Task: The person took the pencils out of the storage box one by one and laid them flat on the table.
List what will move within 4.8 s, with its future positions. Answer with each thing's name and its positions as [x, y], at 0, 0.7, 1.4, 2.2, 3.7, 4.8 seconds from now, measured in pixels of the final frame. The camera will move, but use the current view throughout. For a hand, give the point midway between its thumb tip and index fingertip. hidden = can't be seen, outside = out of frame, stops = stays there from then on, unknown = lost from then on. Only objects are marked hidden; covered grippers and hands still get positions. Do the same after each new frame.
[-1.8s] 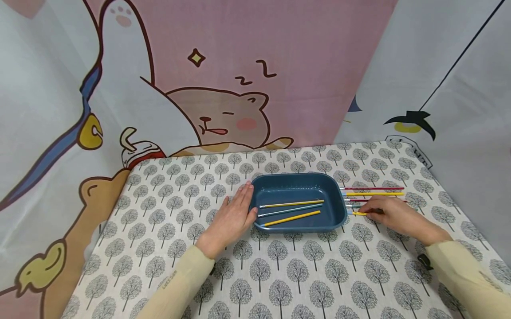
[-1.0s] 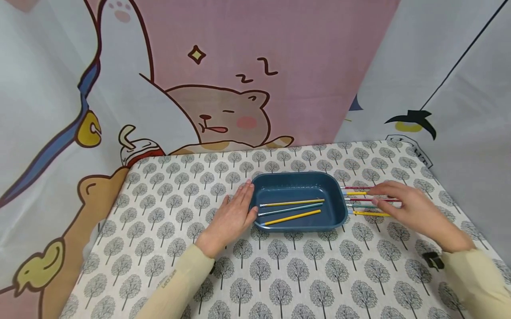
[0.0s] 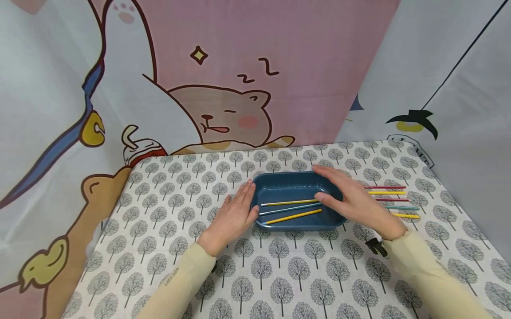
right hand: [320, 183] [288, 188] [279, 186] [275, 194] [279, 208] [282, 208]

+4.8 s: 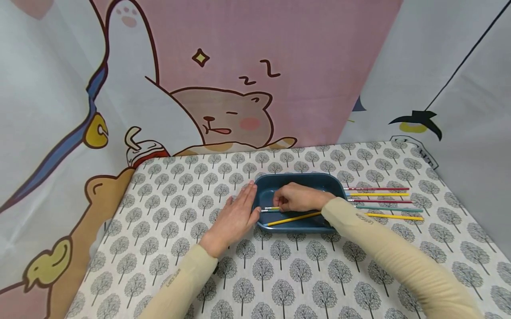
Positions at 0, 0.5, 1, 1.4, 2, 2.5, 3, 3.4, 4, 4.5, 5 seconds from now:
thin yellow paintbrush: [292, 207] [295, 201] [298, 195] [302, 191] [321, 187] [342, 188] [360, 191] [375, 197] [390, 210] [394, 216] [393, 220]
right hand: [284, 210] [282, 202] [284, 194] [287, 188] [307, 185] [330, 185] [348, 188] [363, 193] [379, 206] [383, 213] [380, 217]

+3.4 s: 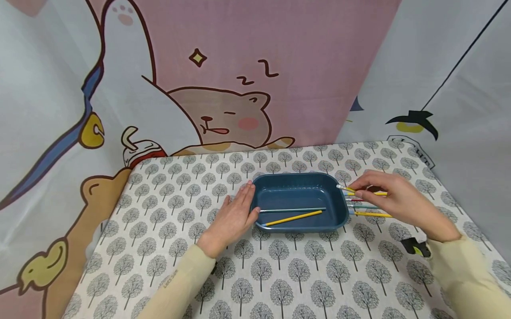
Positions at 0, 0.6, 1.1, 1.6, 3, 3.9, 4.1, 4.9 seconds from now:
thin yellow paintbrush: [373, 198] [387, 210] [390, 216] [388, 219] [388, 221] [389, 222] [389, 222] [383, 224]
right hand: [361, 193] [376, 206] [380, 212] [377, 217] [374, 222] [372, 222] [373, 221] [376, 204]

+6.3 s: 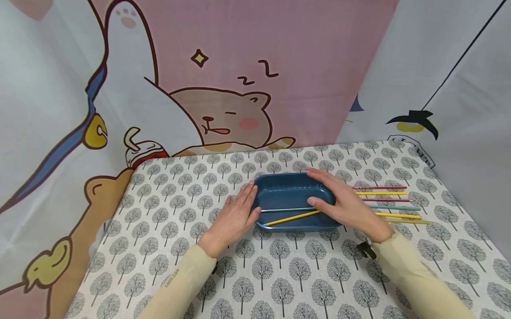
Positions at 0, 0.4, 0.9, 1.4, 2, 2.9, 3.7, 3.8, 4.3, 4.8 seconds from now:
teal paintbrush: [294, 209] [294, 209] [294, 209] [294, 209] [294, 209] [294, 209] [293, 206] [293, 203] [292, 203] [296, 197]
right hand: [314, 186] [296, 187] [281, 189] [277, 194] [274, 201] [278, 211] [282, 210] [282, 210] [281, 208] [284, 199]

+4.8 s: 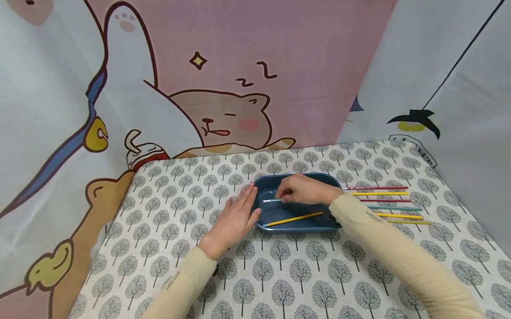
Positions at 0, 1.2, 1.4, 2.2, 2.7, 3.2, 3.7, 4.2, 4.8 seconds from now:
teal paintbrush: [295, 198] [307, 188] [314, 189] [344, 191] [360, 195] [373, 202] [383, 211] [389, 221] [392, 226]
right hand: [284, 200] [297, 187] [303, 187] [335, 189] [351, 191] [364, 199] [373, 208] [379, 218] [383, 224]

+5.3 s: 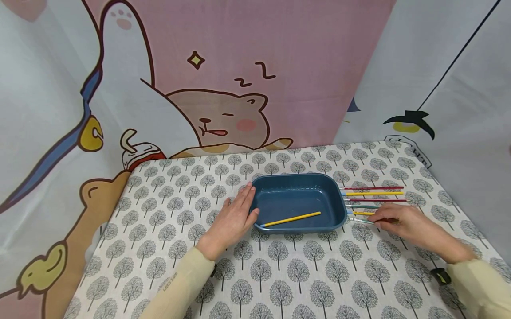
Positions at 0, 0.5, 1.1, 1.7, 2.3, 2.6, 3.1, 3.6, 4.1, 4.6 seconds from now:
right hand: [379, 225] [378, 227] [377, 228] [376, 228] [376, 226] [376, 219] [371, 202] [347, 194] [314, 196] [289, 204]

